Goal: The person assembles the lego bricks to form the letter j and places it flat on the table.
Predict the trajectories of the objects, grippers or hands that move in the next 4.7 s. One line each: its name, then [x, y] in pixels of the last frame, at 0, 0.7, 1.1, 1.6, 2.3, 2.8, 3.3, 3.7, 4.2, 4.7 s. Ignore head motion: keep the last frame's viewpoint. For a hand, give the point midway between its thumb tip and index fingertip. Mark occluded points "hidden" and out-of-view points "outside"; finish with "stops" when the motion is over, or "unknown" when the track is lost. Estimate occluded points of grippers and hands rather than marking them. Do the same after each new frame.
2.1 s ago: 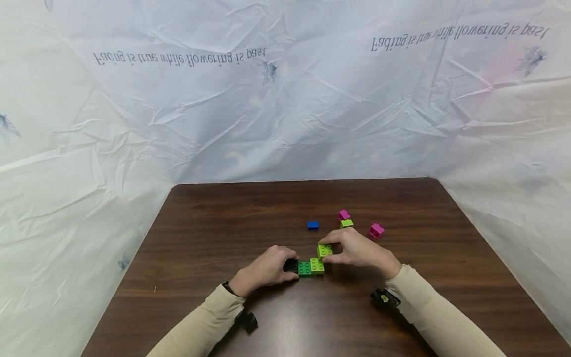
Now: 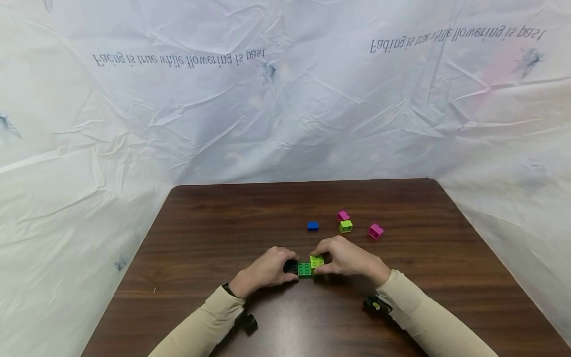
right hand: [314, 267] [314, 268] [314, 268] [315, 269] [314, 264] [317, 252] [321, 238] [325, 233] [330, 228] [334, 224]

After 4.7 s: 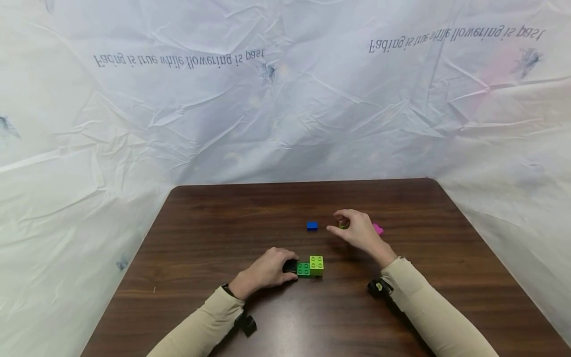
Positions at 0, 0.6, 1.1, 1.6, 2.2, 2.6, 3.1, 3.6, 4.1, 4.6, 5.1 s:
lime green square brick: [346, 225] [346, 225] [346, 225] [347, 225] [347, 226] [347, 227] [348, 228] [346, 229] [344, 227] [339, 226] [333, 226]
right hand: [333, 224] [337, 223] [345, 223] [347, 227] [348, 229] [348, 228] [348, 229] [347, 228] [345, 227] [340, 228] [336, 229]

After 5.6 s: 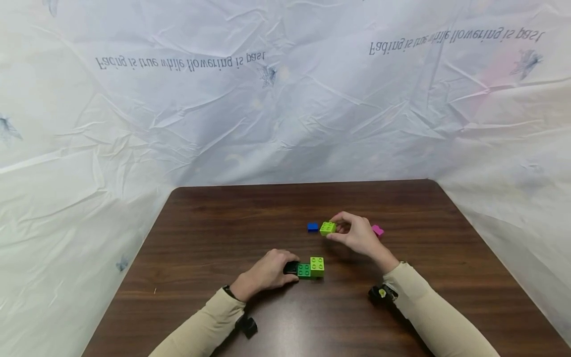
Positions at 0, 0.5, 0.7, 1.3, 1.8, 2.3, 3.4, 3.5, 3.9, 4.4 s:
lime green square brick: [327, 229] [325, 232] [323, 236] [320, 241] [320, 245] [318, 249] [317, 258] stops
right hand: [332, 232] [329, 236] [326, 239] [324, 245] [325, 249] [323, 253] [322, 263] stops

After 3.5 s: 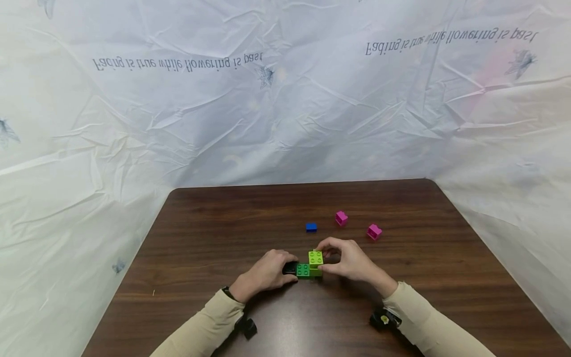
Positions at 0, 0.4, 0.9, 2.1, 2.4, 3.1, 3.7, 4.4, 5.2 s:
right hand: [320, 263] [319, 264] [317, 263] [316, 265] [316, 266] [315, 266] [320, 259] [340, 233] [355, 223]

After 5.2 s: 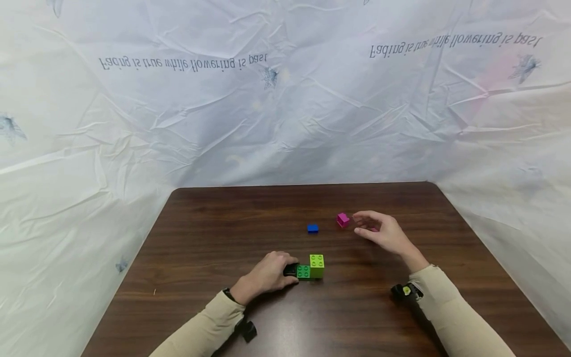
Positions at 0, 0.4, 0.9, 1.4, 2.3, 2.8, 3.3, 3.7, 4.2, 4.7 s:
right hand: [358, 225] [365, 225] [371, 228] [376, 229] [380, 234] [379, 233] [378, 234] [378, 233] [375, 234] [371, 232]

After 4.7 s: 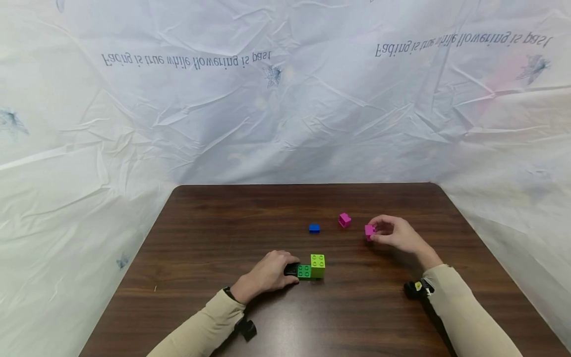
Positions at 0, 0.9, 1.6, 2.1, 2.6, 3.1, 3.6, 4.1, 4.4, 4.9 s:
magenta square brick: [370, 232] [368, 230] [360, 229] [353, 230] [343, 234] [335, 238] [328, 242] [323, 247] [321, 250] [320, 255]
right hand: [373, 233] [369, 231] [359, 230] [352, 231] [343, 236] [334, 241] [327, 248] [321, 252] [320, 255] [318, 260]

